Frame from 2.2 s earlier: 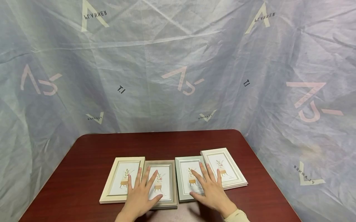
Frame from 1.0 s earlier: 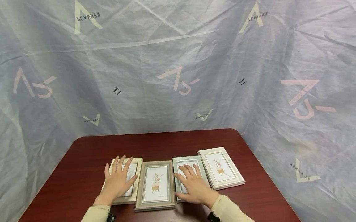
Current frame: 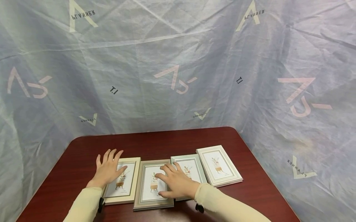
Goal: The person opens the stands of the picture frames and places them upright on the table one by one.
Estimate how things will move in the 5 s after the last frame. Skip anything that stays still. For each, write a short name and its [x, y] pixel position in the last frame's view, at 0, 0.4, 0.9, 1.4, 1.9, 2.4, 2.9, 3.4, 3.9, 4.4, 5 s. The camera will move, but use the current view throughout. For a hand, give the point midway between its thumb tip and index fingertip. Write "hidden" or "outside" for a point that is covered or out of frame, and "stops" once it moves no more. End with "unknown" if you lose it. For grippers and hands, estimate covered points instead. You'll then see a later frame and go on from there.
cream picture frame: [119, 180] [119, 180] [119, 180] [119, 180] [119, 180] [118, 179] [117, 180] [115, 182] [114, 183] [112, 184] [120, 174]
left hand: [124, 159] [124, 158] [126, 160] [126, 162] [125, 161] [124, 159] [120, 156] [116, 157] [114, 159] [112, 158] [118, 150]
right hand: [157, 185] [154, 183] [151, 180] [152, 177] [153, 177] [156, 172] [165, 166] [174, 167] [180, 168] [180, 169] [186, 162]

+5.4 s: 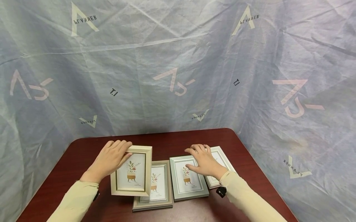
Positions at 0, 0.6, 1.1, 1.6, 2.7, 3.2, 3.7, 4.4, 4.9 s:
cream picture frame: [131, 171] [143, 174] [150, 169] [152, 169] [158, 171] [161, 173] stops
left hand: [131, 150] [147, 153] [149, 157] [148, 162] [155, 169] [157, 169] stops
right hand: [186, 159] [183, 156] [183, 156] [180, 155] [167, 159] [164, 162] [164, 162] [172, 157] [173, 156]

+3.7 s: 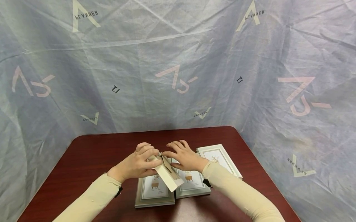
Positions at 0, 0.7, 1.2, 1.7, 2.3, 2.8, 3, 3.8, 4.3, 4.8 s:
cream picture frame: [164, 171] [163, 172] [163, 172] [163, 173] [160, 171] [157, 169] [154, 169] [146, 164] stops
left hand: [160, 169] [160, 170] [160, 170] [160, 171] [158, 170] [154, 165] [152, 161] [146, 145] stops
right hand: [167, 160] [174, 156] [175, 154] [174, 155] [182, 149] [188, 149] [191, 150] [192, 154] [190, 156] [179, 161]

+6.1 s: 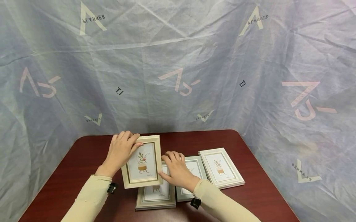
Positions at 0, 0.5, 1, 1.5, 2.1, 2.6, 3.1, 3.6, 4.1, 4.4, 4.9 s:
cream picture frame: [142, 162] [129, 160] [115, 164] [104, 170] [99, 179] [100, 181] stops
left hand: [141, 141] [128, 139] [113, 143] [99, 149] [90, 159] [92, 163] [93, 162] [93, 162] [97, 156] [109, 152] [129, 153]
right hand: [160, 166] [149, 162] [135, 164] [125, 168] [120, 174] [121, 176] [120, 178] [120, 177] [134, 173] [147, 171] [164, 168]

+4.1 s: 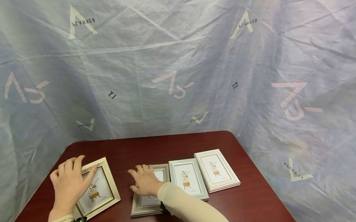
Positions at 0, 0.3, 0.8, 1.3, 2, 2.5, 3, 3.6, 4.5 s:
left hand: [89, 162] [102, 158] [123, 158] [140, 162] [154, 169] [153, 165] [154, 165] [153, 167] [151, 167]
right hand: [129, 179] [142, 176] [160, 172] [177, 171] [182, 172] [180, 170] [175, 170] stops

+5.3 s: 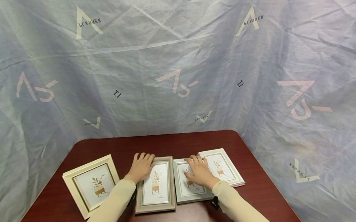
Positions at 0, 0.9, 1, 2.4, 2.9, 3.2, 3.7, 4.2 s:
taupe picture frame: [156, 184] [155, 184] [156, 185] [156, 182] [156, 181] [155, 180] [156, 175] [157, 172]
left hand: [155, 160] [154, 159] [154, 160] [154, 158] [154, 158] [155, 157] [156, 154] [158, 153]
right hand: [185, 166] [189, 167] [190, 168] [191, 166] [192, 166] [192, 164] [194, 162] [196, 161]

